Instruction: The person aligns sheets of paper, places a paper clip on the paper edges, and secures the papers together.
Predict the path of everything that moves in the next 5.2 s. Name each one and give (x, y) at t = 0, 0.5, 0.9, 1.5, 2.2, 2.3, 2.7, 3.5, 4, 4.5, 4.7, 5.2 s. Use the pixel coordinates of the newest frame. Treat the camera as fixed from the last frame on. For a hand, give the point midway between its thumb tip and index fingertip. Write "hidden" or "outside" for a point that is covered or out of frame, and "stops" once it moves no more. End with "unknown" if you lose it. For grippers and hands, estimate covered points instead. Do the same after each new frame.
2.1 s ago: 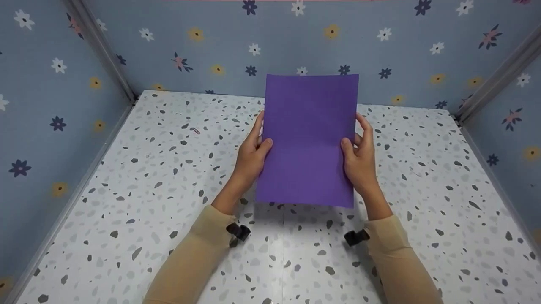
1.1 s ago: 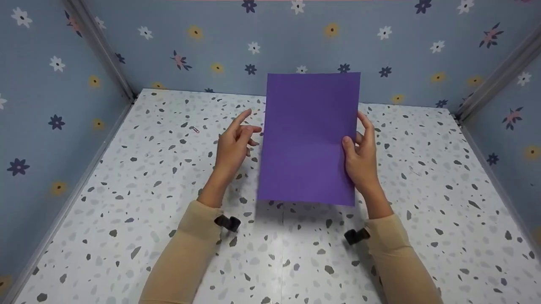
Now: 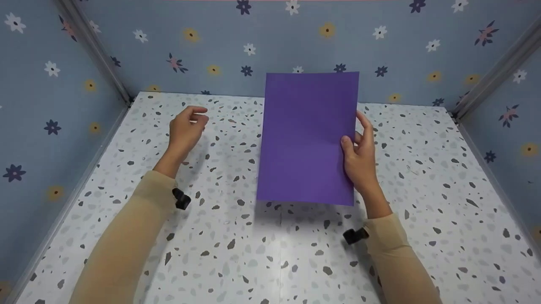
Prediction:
small pink paper clip: (192, 133) (192, 133) hidden hidden hidden hidden hidden (198, 124) (213, 123) (224, 114) (229, 106) (241, 88)
left hand: (201, 110) (185, 118) (185, 123) (185, 126) (185, 127) (185, 127) (186, 127) (192, 121) (205, 114) (216, 105) (221, 98) (231, 78)

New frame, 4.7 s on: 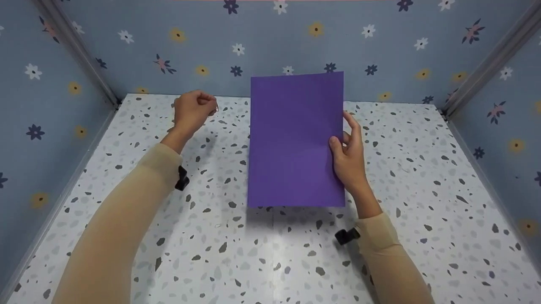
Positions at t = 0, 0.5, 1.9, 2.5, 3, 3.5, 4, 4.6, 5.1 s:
small pink paper clip: (217, 107) (228, 89) (248, 76) stops
left hand: (210, 99) (220, 79) (240, 70) (241, 69) (241, 69) (241, 70) (242, 71) stops

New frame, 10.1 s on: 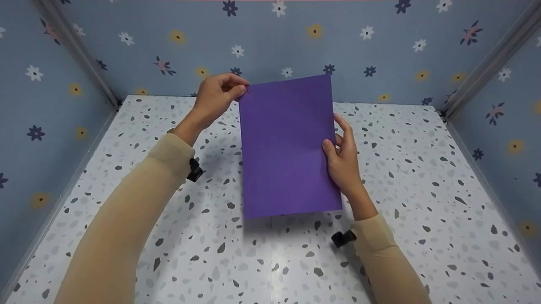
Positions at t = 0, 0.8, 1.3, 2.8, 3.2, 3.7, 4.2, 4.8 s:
left hand: (240, 83) (236, 84) (234, 85) (236, 109) (240, 112) (242, 117) stops

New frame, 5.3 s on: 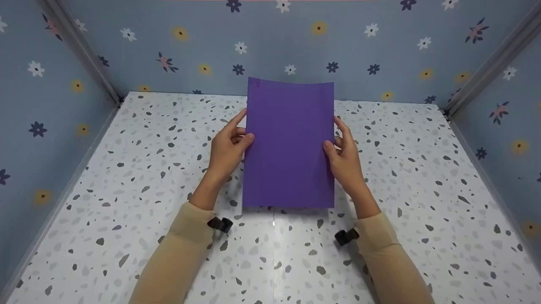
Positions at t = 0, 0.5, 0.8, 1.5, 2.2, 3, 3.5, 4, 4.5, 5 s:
stack of purple paper sheets: (289, 144) (288, 147) (288, 149) (287, 152) (287, 156) (283, 160) stops
small pink paper clip: (258, 83) (258, 88) (259, 91) (260, 100) (260, 109) (259, 118) (257, 120) stops
left hand: (244, 119) (243, 121) (245, 123) (246, 126) (248, 131) (245, 136) (244, 138) stops
right hand: (323, 125) (321, 128) (321, 130) (316, 131) (313, 134) (309, 139) (309, 141) (309, 145) stops

